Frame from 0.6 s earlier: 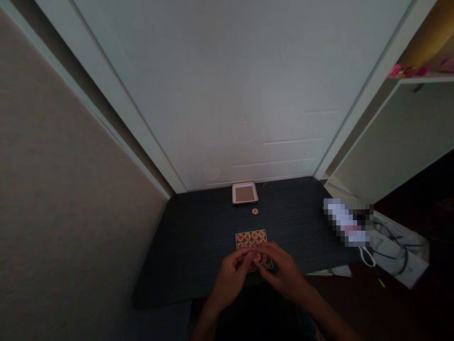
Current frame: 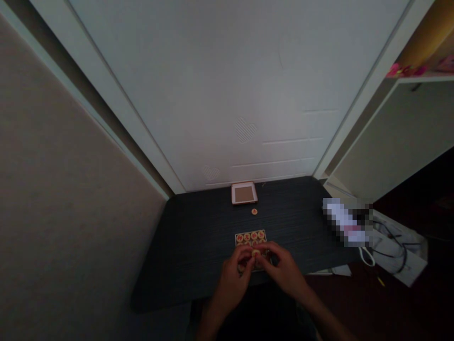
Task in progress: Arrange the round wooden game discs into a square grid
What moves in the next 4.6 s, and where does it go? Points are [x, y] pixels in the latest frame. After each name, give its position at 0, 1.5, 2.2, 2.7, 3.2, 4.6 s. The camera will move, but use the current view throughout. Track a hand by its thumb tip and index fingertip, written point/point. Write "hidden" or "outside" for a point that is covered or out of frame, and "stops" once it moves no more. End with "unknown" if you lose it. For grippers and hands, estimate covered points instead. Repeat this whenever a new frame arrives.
round wooden game disc: [255, 254] [256, 256] [263, 254] [260, 252] [260, 253] [265, 252]
left hand: [255, 258]/[257, 252] [255, 254]/[254, 256] [259, 260]/[262, 251] [261, 258]/[261, 250] [260, 252]/[256, 250] [248, 249]/[248, 249]
right hand: [257, 257]/[254, 251] [256, 265]/[252, 254] [261, 256]/[258, 250] [265, 252]/[257, 248] [262, 258]/[256, 252] [267, 258]/[263, 252]

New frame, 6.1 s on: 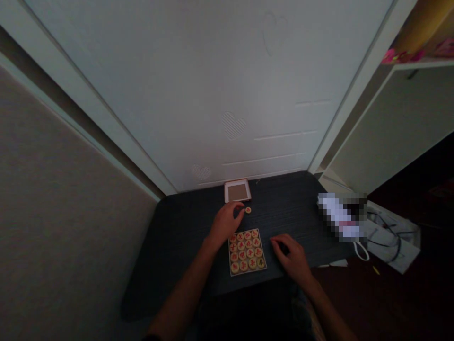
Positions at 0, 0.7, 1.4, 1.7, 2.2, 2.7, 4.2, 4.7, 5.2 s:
round wooden game disc: [248, 209] [244, 210] [240, 213] [240, 213] [244, 226] [251, 241] [268, 244] [268, 245] [264, 247]
left hand: [244, 211]/[245, 207] [245, 212]/[249, 206] [240, 217]/[245, 212] [242, 214]/[245, 212] [246, 229]/[247, 225] [250, 244]/[253, 238] [251, 263]/[254, 254] stops
right hand: [275, 243]/[271, 242] [277, 240]/[272, 239] [276, 241]/[272, 241] [276, 241]/[272, 240] [274, 241]/[271, 240] [258, 247]/[255, 240] [270, 244]/[267, 240] [269, 245]/[266, 241] [260, 252]/[261, 244]

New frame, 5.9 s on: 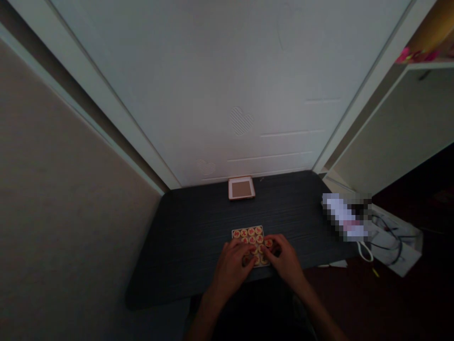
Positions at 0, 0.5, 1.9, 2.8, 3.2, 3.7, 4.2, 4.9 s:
round wooden game disc: [269, 242] [268, 239] [258, 247] [268, 244] [262, 249] [263, 252] [263, 253] hidden
left hand: [254, 259]/[258, 251] [255, 251]/[257, 247] [261, 252]/[263, 246] [236, 250]/[237, 242] [241, 272]/[235, 242] stops
right hand: [264, 247]/[264, 240] [269, 243]/[264, 235] [262, 246]/[256, 244] [271, 245]/[266, 242] [267, 253]/[262, 253] [265, 257]/[264, 258] [265, 256]/[265, 257] [267, 252]/[266, 254]

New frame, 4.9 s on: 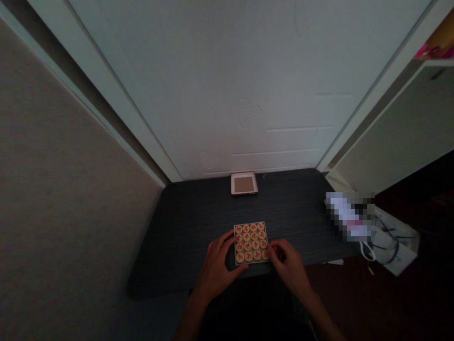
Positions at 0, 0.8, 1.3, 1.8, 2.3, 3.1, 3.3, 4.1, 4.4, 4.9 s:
square cardboard box lid: [244, 184] [244, 184] [244, 184] [244, 184] [244, 184] [244, 184] [244, 184] [243, 182] [249, 193] [265, 209]
left hand: [243, 265]/[240, 239] [243, 260]/[240, 238] [243, 255]/[241, 232] [246, 255]/[246, 233] [244, 250]/[248, 231] [232, 233]/[235, 219] [233, 212]/[234, 201] [234, 196]/[236, 194] [236, 214]/[239, 210] [253, 232]/[252, 216]
right hand: [270, 248]/[268, 250] [268, 248]/[265, 242] [266, 244]/[262, 229] [260, 248]/[255, 228] [260, 247]/[253, 227] [270, 235]/[264, 224] [273, 231]/[268, 224] [273, 227]/[268, 224] [280, 219]/[272, 215] [280, 210]/[272, 207]

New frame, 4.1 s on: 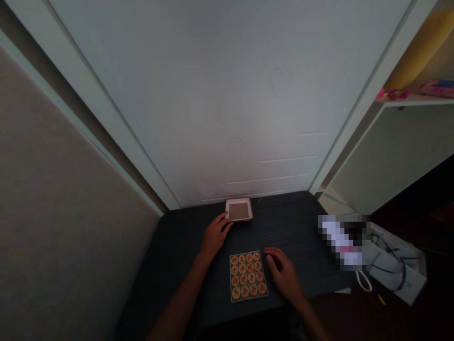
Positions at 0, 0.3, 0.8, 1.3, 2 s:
square cardboard box lid: [239, 210] [244, 223] [259, 240] [252, 249] [246, 257]
left hand: [230, 224]/[233, 222] [231, 245]/[234, 241] [248, 265]/[247, 248] [222, 242]/[231, 234] [227, 248]/[227, 233]
right hand: [268, 258]/[263, 254] [275, 249]/[268, 244] [274, 240]/[267, 236] [270, 250]/[265, 245] [276, 245]/[269, 234]

